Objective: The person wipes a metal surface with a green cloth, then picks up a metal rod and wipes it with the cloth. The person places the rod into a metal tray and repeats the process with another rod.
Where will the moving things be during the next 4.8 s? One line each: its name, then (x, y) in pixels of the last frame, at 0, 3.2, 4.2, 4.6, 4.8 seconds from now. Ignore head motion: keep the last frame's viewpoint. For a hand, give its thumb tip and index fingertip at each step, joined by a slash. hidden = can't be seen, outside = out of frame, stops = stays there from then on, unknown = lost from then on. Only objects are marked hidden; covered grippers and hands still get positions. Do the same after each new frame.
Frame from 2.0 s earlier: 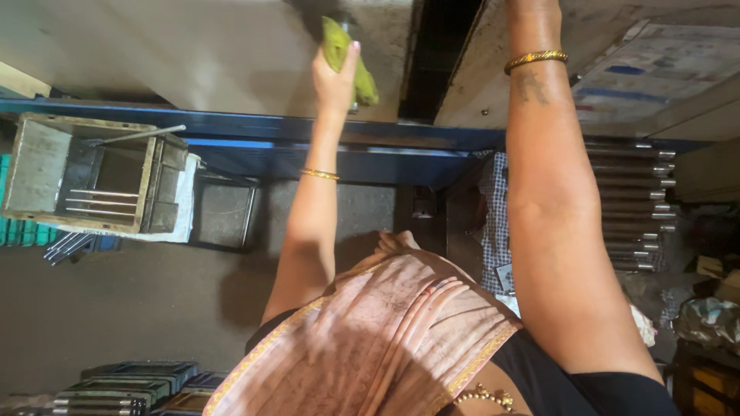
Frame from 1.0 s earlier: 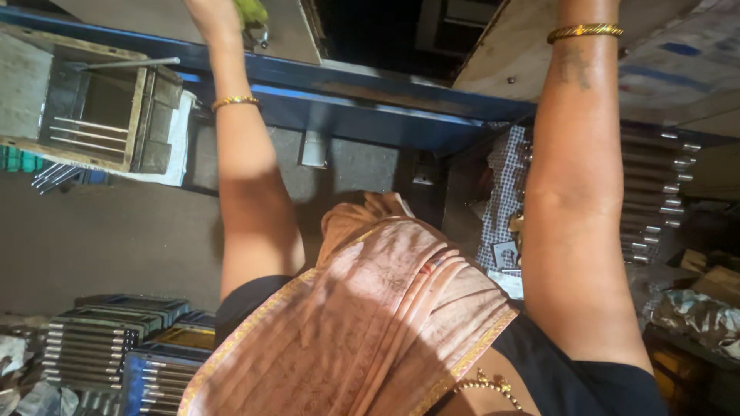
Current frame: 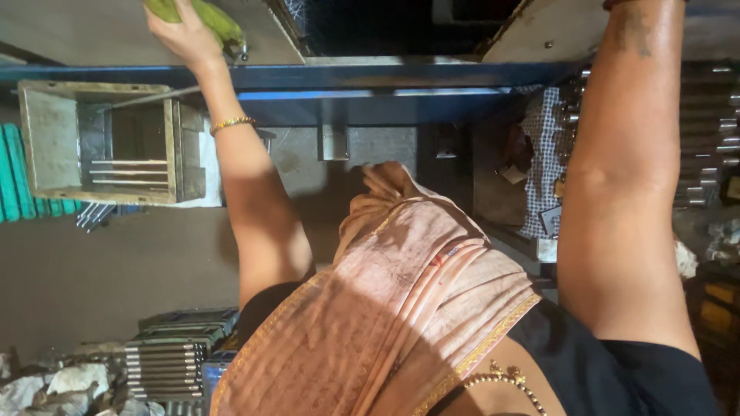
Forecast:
green cloth: (206, 20) (180, 36) (188, 45) (186, 51) (215, 82)
polished steel rod: hidden hidden (392, 137) (494, 210) (528, 237)
sliding machine door with handle: (150, 32) (127, 24) (144, 30) (174, 65) (174, 65)
left hand: outside (173, 13)/(162, 11) (171, 13)/(159, 18) (166, 32)/(152, 17) (188, 69)/(180, 55)

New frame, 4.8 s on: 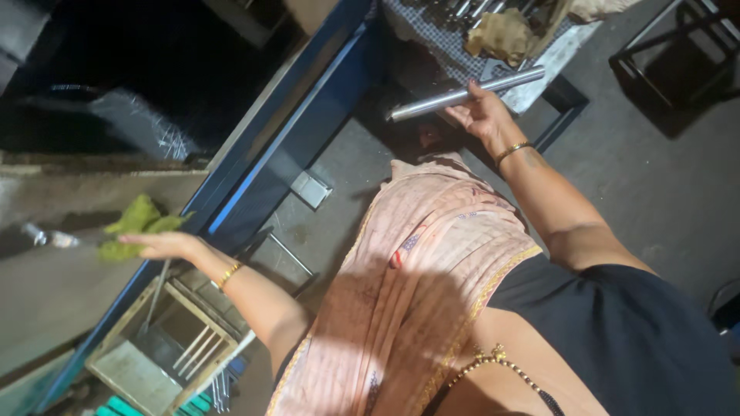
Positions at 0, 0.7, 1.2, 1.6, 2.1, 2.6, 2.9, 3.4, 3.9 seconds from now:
green cloth: (139, 226) (381, 48) (468, 5) outside outside outside outside outside outside
polished steel rod: (467, 94) (590, 11) outside outside stops
left hand: (106, 236)/(103, 233) (374, 18)/(380, 46) outside outside outside outside outside outside (449, 67)/(443, 56)
right hand: (468, 72)/(450, 85) outside/(574, 10) outside outside outside outside outside outside outside

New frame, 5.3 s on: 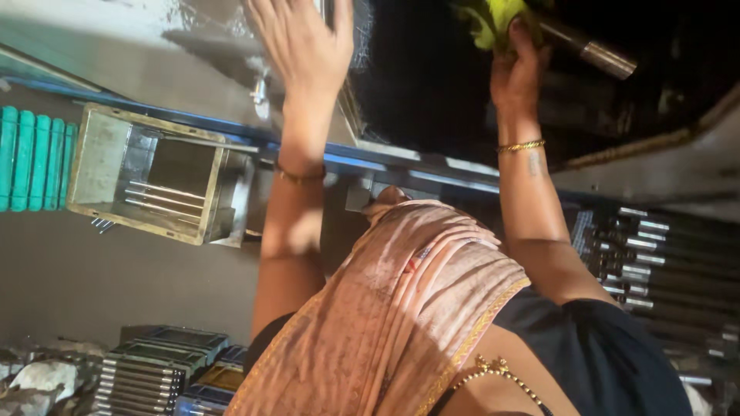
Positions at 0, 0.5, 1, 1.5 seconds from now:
green cloth: (497, 21) outside outside outside
dark steel rod with shiny ends: (543, 28) outside outside outside
right hand: (517, 22)/(530, 2) outside outside outside

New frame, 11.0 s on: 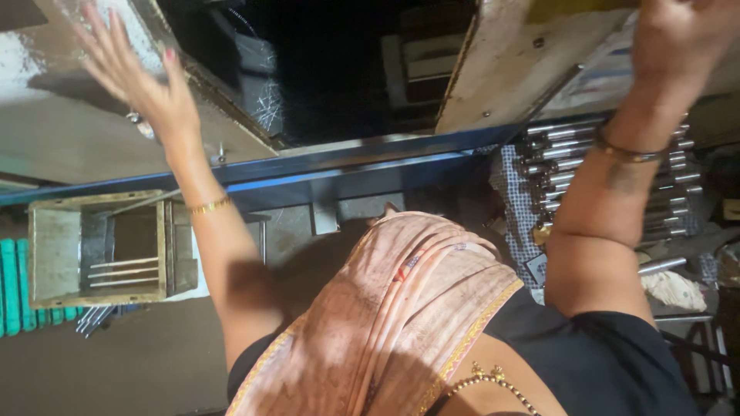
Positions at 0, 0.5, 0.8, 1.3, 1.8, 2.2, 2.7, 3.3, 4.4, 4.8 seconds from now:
green cloth: hidden hidden hidden (510, 83) (531, 88) (529, 91) (489, 156) (458, 220) (562, 229) (561, 241)
sliding machine door with handle: (98, 104) (98, 104) (118, 113) (118, 105) (187, 88) (261, 86) (282, 84) (302, 103) stops
left hand: (168, 48)/(112, 19) (159, 121)/(123, 116) (183, 123)/(153, 119) (216, 126)/(190, 120) (321, 140)/(276, 131) (388, 132)/(370, 117) (428, 119)/(403, 89) (433, 206)/(430, 198) (524, 227)/(530, 223) (564, 230)/(581, 233)

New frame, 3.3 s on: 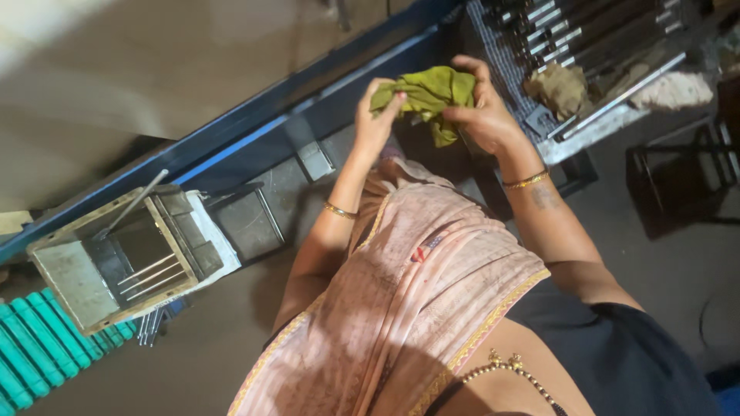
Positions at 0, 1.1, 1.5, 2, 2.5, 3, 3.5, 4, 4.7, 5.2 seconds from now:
green cloth: (430, 98) (534, 67) (536, 80) (560, 63) (596, 62) (502, 85) (506, 92) (499, 85) (496, 65) hidden
polished steel rod: (623, 97) (623, 97) (623, 97) (623, 97) (623, 97) (614, 99) (613, 100) (615, 98) (641, 107) (675, 79)
left hand: (402, 94)/(397, 88) (498, 83)/(503, 78) (536, 67)/(553, 64) (513, 74)/(521, 58) (527, 78)/(562, 44) (531, 80)/(537, 56) (524, 85)/(526, 61) (519, 94)/(527, 62) (528, 58)/(528, 36) unknown
right hand: (447, 110)/(454, 63) (522, 83)/(528, 55) (570, 93)/(577, 72) (619, 57)/(622, 46) (691, 23)/outside (567, 107)/(571, 116) (554, 119)/(559, 128) (562, 113)/(564, 126) (605, 112)/(600, 119) (621, 110)/(630, 107)

